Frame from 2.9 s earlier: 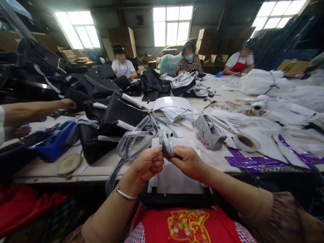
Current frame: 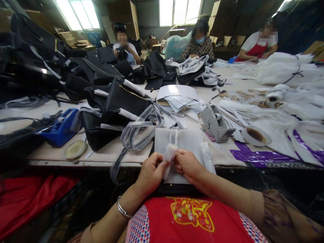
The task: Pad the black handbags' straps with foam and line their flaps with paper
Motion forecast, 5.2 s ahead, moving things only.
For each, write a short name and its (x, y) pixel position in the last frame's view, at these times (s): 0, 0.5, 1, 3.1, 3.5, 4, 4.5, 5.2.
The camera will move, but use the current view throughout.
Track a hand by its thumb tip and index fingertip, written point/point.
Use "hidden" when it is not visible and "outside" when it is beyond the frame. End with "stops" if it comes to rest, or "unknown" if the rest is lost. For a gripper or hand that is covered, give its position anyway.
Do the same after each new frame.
black strap in translucent sleeve: (173, 144) (172, 146) (170, 145) (167, 147) (161, 146) (163, 146) (164, 148) (164, 149)
strip of brownish tape: hidden hidden hidden (231, 109) (173, 153) (168, 153) (162, 152) (154, 152)
left hand: (167, 162)/(166, 163) (168, 163)/(171, 163) (169, 160)/(171, 162) (167, 151)/(166, 159) (158, 150)/(161, 156) (160, 153)/(163, 162) (162, 157)/(162, 164) (164, 158)/(163, 167)
right hand: (170, 154)/(175, 158) (168, 155)/(173, 159) (168, 155)/(171, 158) (234, 115)/(231, 120) (182, 154)/(183, 161) (171, 154)/(177, 159) (163, 155)/(168, 157) (160, 161)/(164, 163)

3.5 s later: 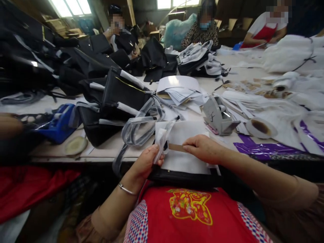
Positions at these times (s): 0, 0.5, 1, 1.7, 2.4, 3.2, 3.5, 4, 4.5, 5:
black strap in translucent sleeve: (163, 140) (165, 140) (166, 142) (166, 144) (166, 145) (165, 144) (163, 151) (162, 153) (162, 145) (161, 146)
strip of brownish tape: (176, 147) (170, 147) (164, 147) (155, 146) (156, 148) (155, 149) (154, 149) (153, 149) stops
left hand: (159, 144)/(163, 151) (162, 148)/(165, 156) (164, 152)/(164, 159) (166, 153)/(166, 161) (165, 154)/(165, 162) (161, 153)/(162, 162) (164, 154)/(164, 163) (163, 155)/(165, 162) (159, 153)/(163, 161) (158, 154)/(161, 160)
right hand: (185, 148)/(185, 155) (173, 148)/(179, 154) (165, 150)/(170, 152) (162, 156)/(167, 157) (162, 155)/(166, 153) (173, 151)/(177, 150) (166, 149)/(158, 148) (167, 151)/(156, 150) (172, 154)/(166, 154) (174, 156)/(164, 156)

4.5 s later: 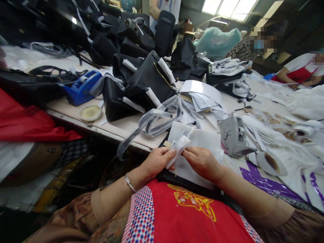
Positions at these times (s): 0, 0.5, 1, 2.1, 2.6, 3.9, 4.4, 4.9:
black strap in translucent sleeve: (180, 143) (179, 144) (175, 154) (178, 146) (173, 153) (170, 159) (172, 156) (174, 155)
left hand: (177, 150)/(175, 158) (176, 150)/(174, 157) (177, 152)/(174, 159) (174, 157)/(173, 166) (176, 159)/(174, 167) (176, 162)/(176, 167) (177, 160)/(172, 169) (178, 161)/(173, 172)
right hand: (187, 155)/(180, 153) (188, 158)/(178, 154) (179, 154)/(170, 148) (182, 165)/(179, 163) (175, 156)/(176, 159) (170, 155)/(168, 158) (177, 160)/(172, 156) (174, 163)/(168, 156)

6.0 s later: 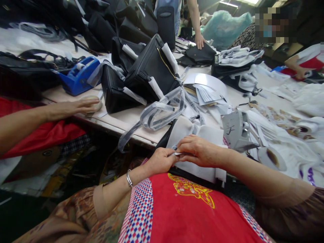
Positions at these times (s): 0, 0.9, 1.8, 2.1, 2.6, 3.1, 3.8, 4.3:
black strap in translucent sleeve: (176, 151) (179, 149) (184, 145) (184, 145) (182, 146) (182, 144) (185, 144) (185, 146)
short piece of clear tape: hidden hidden hidden hidden hidden hidden (253, 137) (254, 151)
left hand: (181, 157)/(178, 165) (183, 157)/(178, 164) (181, 150)/(176, 162) (180, 151)/(175, 162) (180, 152)/(176, 163) (180, 150)/(179, 158) (187, 152)/(178, 153) (189, 152)/(180, 153)
right hand: (180, 161)/(179, 158) (186, 162)/(179, 160) (189, 159)/(189, 158) (183, 150)/(184, 157) (178, 152)/(179, 155) (186, 157)/(182, 150) (255, 133)/(252, 136) (254, 148)/(256, 152)

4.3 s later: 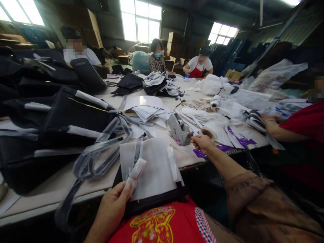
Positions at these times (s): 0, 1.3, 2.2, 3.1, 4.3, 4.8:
black handbag with white foam cover: (151, 174) (151, 174) (151, 174) (151, 174) (155, 174) (154, 167)
black strap in translucent sleeve: hidden hidden hidden hidden (139, 126) (146, 131)
short piece of clear tape: (192, 140) (131, 184) (125, 185) (130, 183) (128, 178) (128, 178)
left hand: (135, 181)/(135, 185) (132, 190)/(133, 190) (122, 189)/(124, 203) (134, 185)/(132, 188) (140, 125)/(141, 128) (146, 118)/(147, 119)
right hand: (191, 138)/(193, 140) (129, 184)/(138, 191) (128, 186)/(130, 186) (163, 168)/(159, 164) (176, 163)/(173, 165) (172, 160)/(171, 166)

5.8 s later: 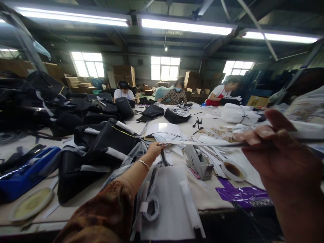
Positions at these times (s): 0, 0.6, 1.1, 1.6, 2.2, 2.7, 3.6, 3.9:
black strap in translucent sleeve: (208, 143) (186, 158) (172, 156) (176, 157) (173, 161) (172, 161) (172, 161) (162, 170)
left hand: (167, 145)/(167, 147) (189, 168)/(191, 183) (177, 164)/(179, 169) (180, 177)/(181, 188) (179, 183)/(176, 179) (175, 184)/(177, 187) (174, 193)/(176, 197) (173, 197)/(170, 204)
right hand: (270, 129)/(271, 118) (190, 162)/(186, 152) (189, 173)/(187, 181) (181, 180)/(182, 187) (183, 183)/(176, 185) (177, 182)/(178, 188) (176, 186)/(178, 193) (174, 194)/(174, 198)

